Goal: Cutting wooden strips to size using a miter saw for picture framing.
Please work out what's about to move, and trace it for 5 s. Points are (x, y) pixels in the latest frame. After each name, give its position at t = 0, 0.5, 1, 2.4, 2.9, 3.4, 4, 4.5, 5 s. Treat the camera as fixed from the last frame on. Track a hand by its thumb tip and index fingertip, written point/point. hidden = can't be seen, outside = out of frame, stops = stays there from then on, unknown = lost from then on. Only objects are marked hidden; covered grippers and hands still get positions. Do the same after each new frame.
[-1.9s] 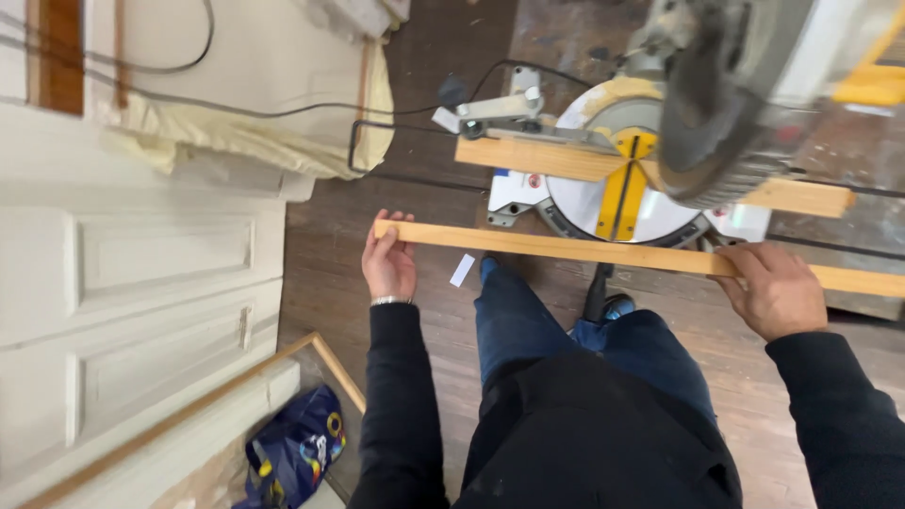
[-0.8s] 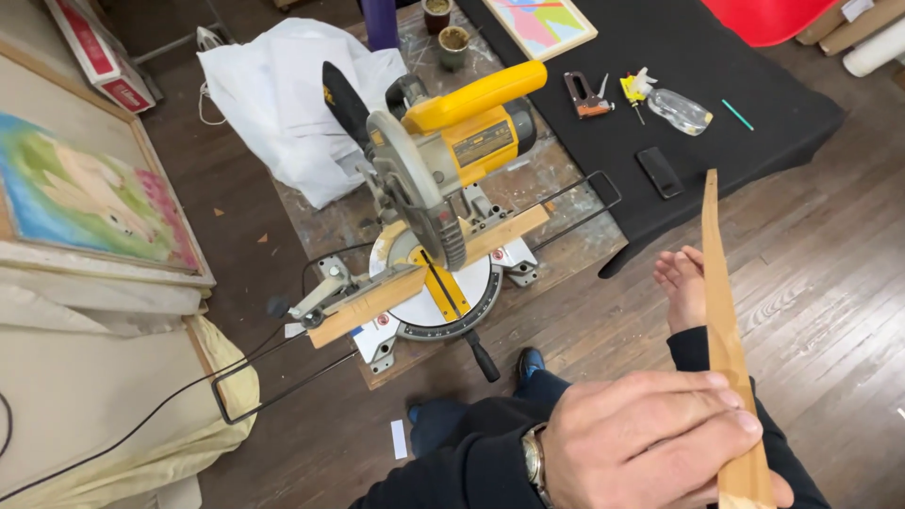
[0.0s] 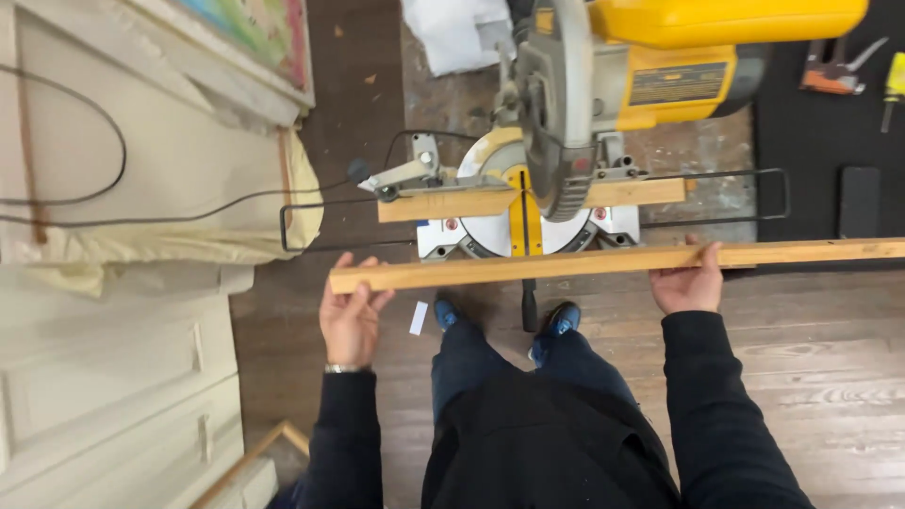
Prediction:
long thin wooden strip: (651, 259) (600, 224) (535, 226) (538, 194) (537, 192) (536, 193) (539, 188) (538, 185) (525, 186)
yellow and grey miter saw: (587, 106) (587, 106) (587, 106) (587, 106) (587, 106) (587, 106) (587, 106) (587, 106) (579, 142)
left hand: (363, 283)/(350, 255) (336, 251)/(331, 246) (330, 238)/(322, 242) (381, 205)/(356, 193) (388, 203)/(367, 194) (388, 203)/(364, 194) (407, 200)/(374, 191) (409, 202)/(375, 202) (408, 201)/(378, 206)
right hand: (722, 244)/(688, 239) (644, 218)/(641, 215) (636, 214)/(637, 208) (668, 179)/(653, 171) (664, 175)/(646, 170) (665, 174)/(646, 168) (713, 163)/(697, 156) (777, 156)/(770, 146) (693, 213)/(705, 190)

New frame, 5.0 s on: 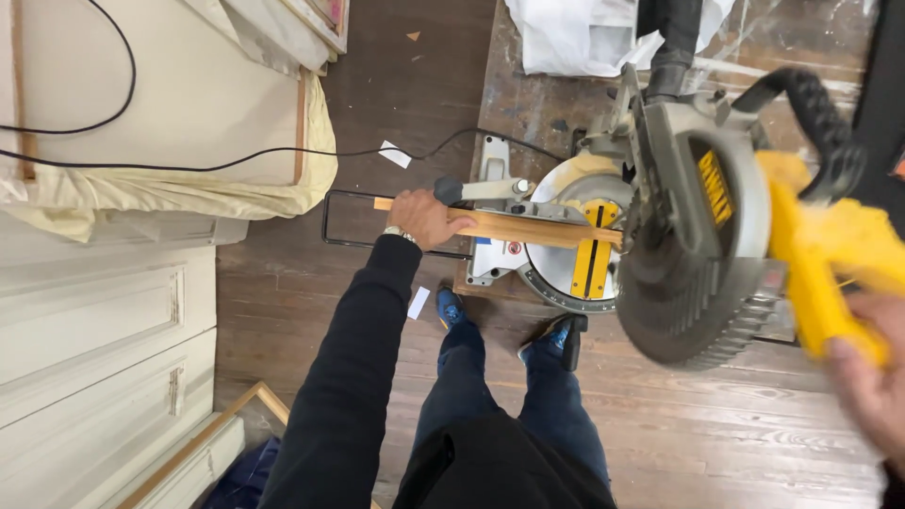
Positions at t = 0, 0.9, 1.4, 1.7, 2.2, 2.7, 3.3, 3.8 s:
long thin wooden strip: (611, 236) (595, 232) stops
yellow and grey miter saw: (714, 226) (687, 241) (688, 240) (687, 240) (687, 240) (689, 237) (685, 248) (678, 242)
left hand: (477, 223)/(436, 217) (473, 223)/(431, 219) (474, 224)/(431, 219) (473, 223)/(431, 219) (472, 222)/(435, 216) (465, 211)/(428, 200) (554, 223)/(551, 209) (553, 221)/(554, 209)
right hand: (837, 346)/(849, 319) (745, 372)/(761, 350) (746, 373)/(765, 347) (744, 373)/(761, 349) (745, 374)/(763, 351) (743, 373)/(764, 350) (725, 371)/(754, 359) (722, 360)/(746, 349)

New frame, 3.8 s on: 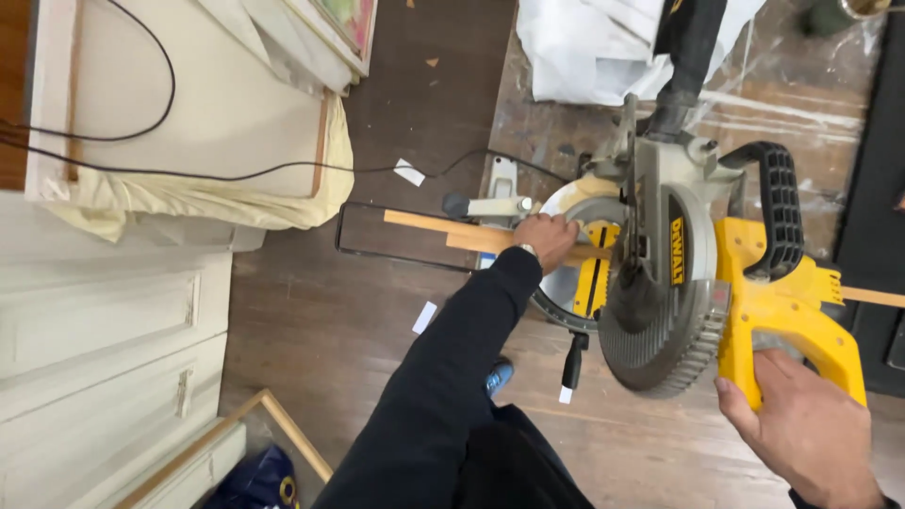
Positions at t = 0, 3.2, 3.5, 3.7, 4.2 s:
yellow and grey miter saw: (679, 260) hidden hidden (671, 265) (659, 270)

